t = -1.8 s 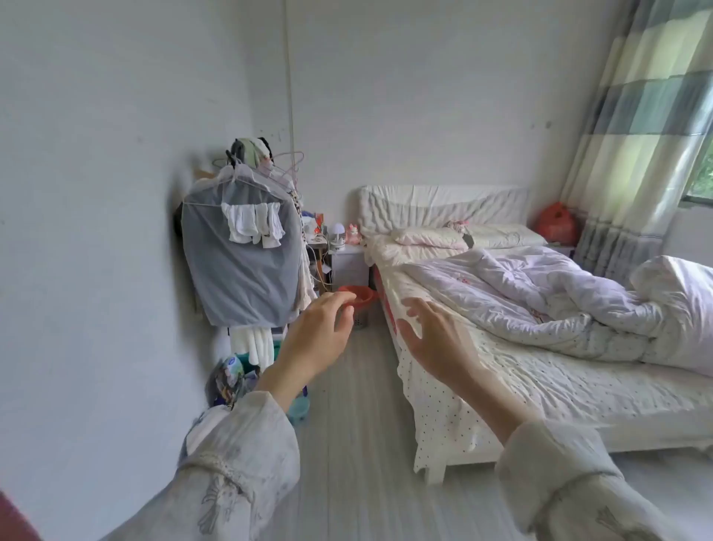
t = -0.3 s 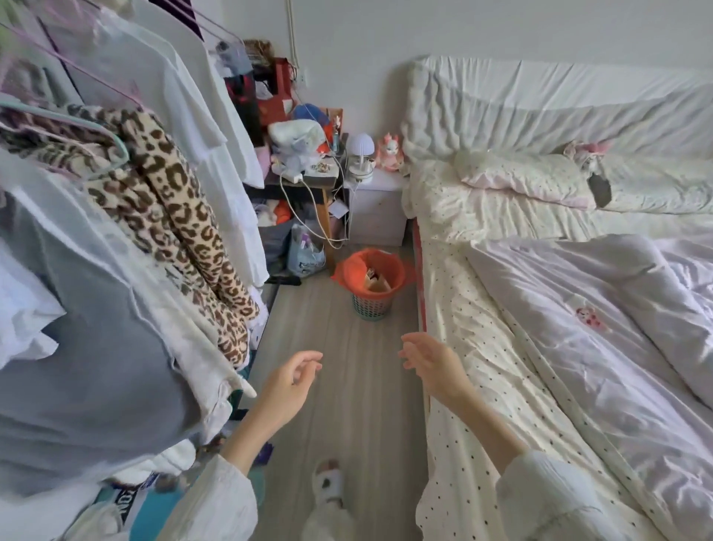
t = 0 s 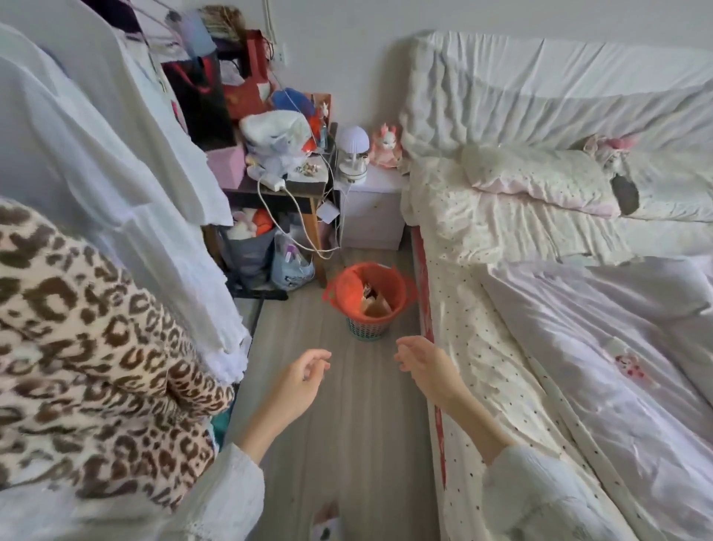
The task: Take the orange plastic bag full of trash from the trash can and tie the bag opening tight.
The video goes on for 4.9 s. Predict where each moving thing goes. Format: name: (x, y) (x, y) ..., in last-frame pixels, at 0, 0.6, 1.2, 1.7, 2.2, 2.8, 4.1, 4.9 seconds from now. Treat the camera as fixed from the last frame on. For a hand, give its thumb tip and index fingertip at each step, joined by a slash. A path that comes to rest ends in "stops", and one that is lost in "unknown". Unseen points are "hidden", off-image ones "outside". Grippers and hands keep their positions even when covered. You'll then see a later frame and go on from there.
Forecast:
left hand: (321, 361)/(335, 355) (339, 299)/(342, 296) (340, 330)/(351, 316) (353, 315)/(359, 310) (354, 299)/(355, 300) (351, 307)/(349, 307) (333, 294)/(333, 285) (340, 267)/(341, 270)
right hand: (399, 346)/(394, 341) (388, 283)/(386, 286) (368, 335)/(366, 321) (365, 327)/(369, 314) (358, 317)/(363, 307) (358, 313)/(364, 304) (393, 286)/(390, 297) (381, 276)/(381, 277)

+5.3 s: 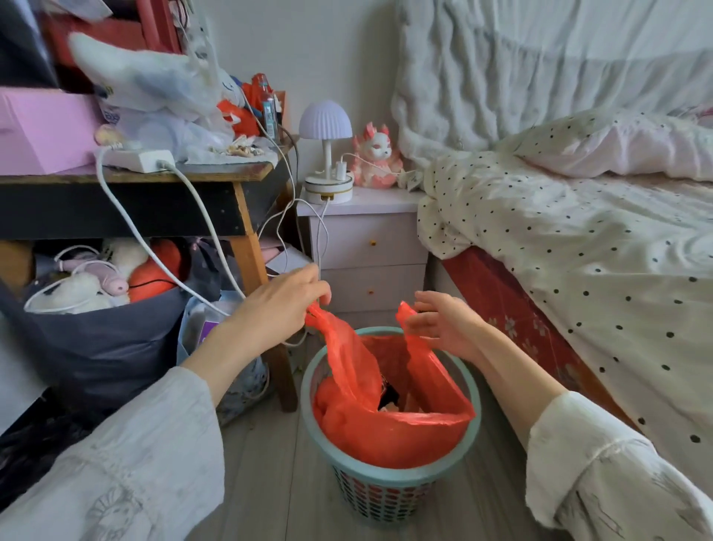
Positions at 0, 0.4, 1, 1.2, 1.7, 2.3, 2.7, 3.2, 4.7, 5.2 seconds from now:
orange plastic trash bag: (388, 402) (390, 400) (381, 398) (395, 402) (396, 400) (385, 407) (378, 407) (383, 407) (196, 403) outside
left hand: (304, 296)/(328, 295) (335, 260)/(320, 287) (318, 268)/(336, 269) (336, 293)/(334, 285) (381, 333)/(380, 327) (345, 334)/(358, 338) (335, 319)/(337, 335) (344, 334)/(344, 344) (68, 253)/(90, 263) (122, 437)/(128, 441)
right hand: (415, 297)/(409, 307) (423, 310)/(460, 300) (424, 289)/(439, 304) (439, 301)/(435, 309) (438, 321)/(460, 310) (421, 336)/(409, 341) (437, 323)/(427, 343) (426, 344)/(410, 358) (223, 239)/(222, 258) (231, 393)/(223, 411)

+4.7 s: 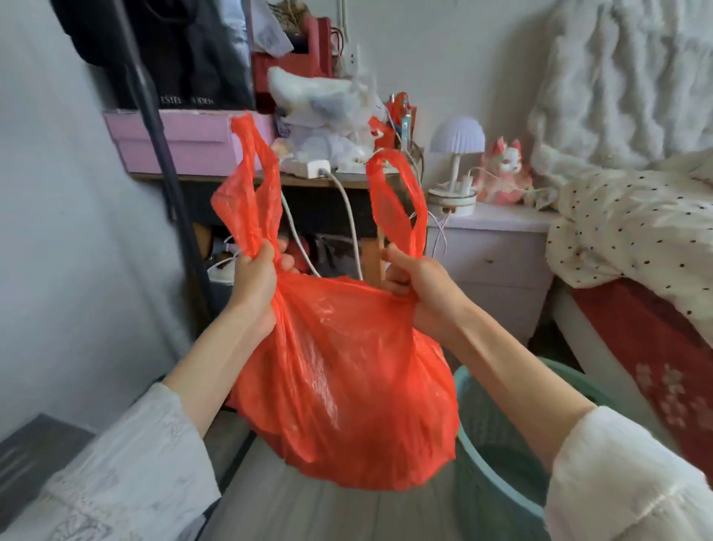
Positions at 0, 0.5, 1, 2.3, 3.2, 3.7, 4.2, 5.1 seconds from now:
orange plastic trash bag: (348, 379) (309, 500) (336, 538) outside outside outside outside outside
left hand: (270, 238)/(285, 247) (272, 393)/(276, 398) (285, 442)/(283, 444) (332, 476)/(333, 486) (321, 438)/(333, 462) (298, 405)/(293, 397) (264, 457)/(266, 464) (215, 532)/(222, 527)
right hand: (386, 240)/(387, 256) (359, 379)/(355, 393) (374, 431)/(373, 437) (360, 429)/(360, 467) (353, 450)/(345, 442) (349, 431)/(338, 450) (408, 463)/(421, 491) (406, 495)/(395, 512)

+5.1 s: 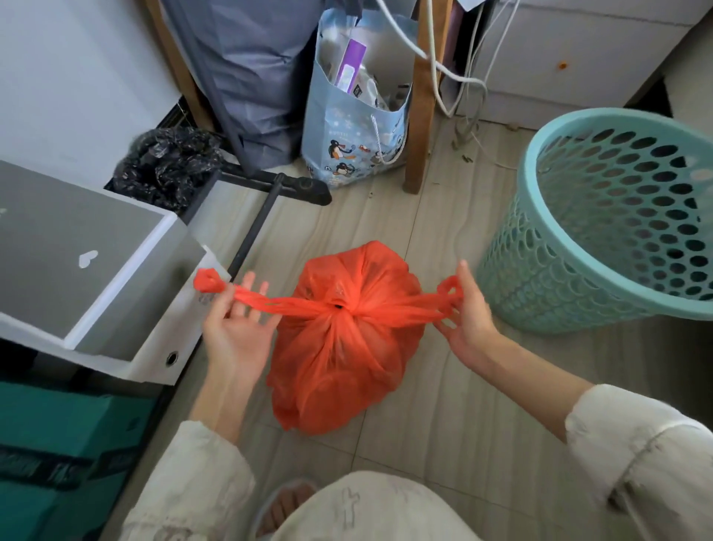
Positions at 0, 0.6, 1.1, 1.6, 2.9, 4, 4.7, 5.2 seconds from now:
orange plastic trash bag: (345, 335) (345, 334) (350, 348) (359, 344) (362, 333) (383, 349) (385, 353) (390, 349)
left hand: (241, 284)/(247, 280) (286, 262)/(300, 278) (293, 264)/(305, 282) (335, 249)/(336, 259) (358, 310)/(370, 331) (394, 302)/(394, 297) (385, 302)/(383, 298) (380, 295)/(385, 274)
right hand: (450, 264)/(434, 279) (403, 251)/(380, 283) (416, 245)/(419, 269) (366, 275)/(365, 293) (377, 269)/(384, 286) (399, 302)/(395, 297) (389, 283)/(383, 275) (389, 288)/(386, 278)

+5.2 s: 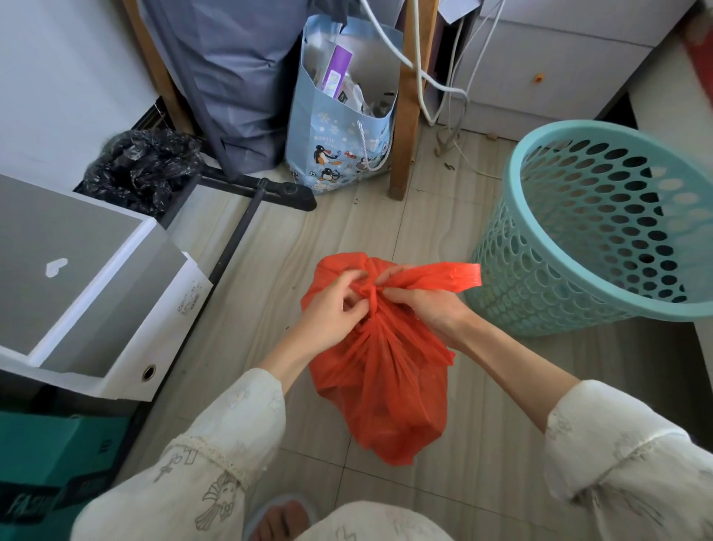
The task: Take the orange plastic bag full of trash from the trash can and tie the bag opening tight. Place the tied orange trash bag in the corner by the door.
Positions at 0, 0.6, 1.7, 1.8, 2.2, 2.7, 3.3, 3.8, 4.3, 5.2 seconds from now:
orange plastic trash bag: (381, 357) (385, 358) (612, 357) hidden hidden hidden hidden hidden hidden hidden
left hand: (370, 302)/(374, 281) (371, 298)/(359, 310) (456, 214)/(415, 243) unknown
right hand: (380, 295)/(377, 285) (393, 271)/(399, 275) (579, 147)/(597, 153) unknown

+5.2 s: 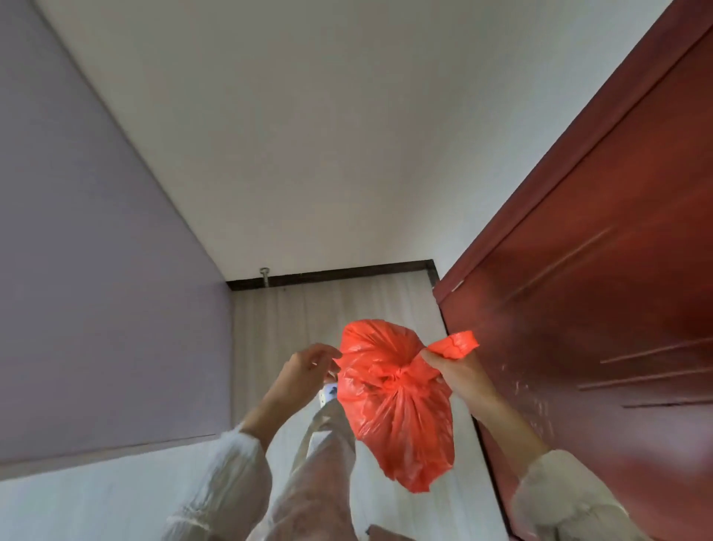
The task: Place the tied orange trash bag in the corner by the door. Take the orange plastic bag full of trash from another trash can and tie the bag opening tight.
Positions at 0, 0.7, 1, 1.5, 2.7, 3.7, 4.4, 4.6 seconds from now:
orange plastic trash bag: (396, 399) (403, 276) (406, 276) (414, 278) hidden hidden hidden hidden
left hand: (321, 357)/(338, 360) (363, 278)/(369, 278) (372, 291)/(378, 290) (377, 295)/(382, 297) outside unknown
right hand: (419, 353)/(423, 354) (417, 263)/(419, 268) (423, 263)/(426, 265) (423, 274)/(420, 277) outside unknown

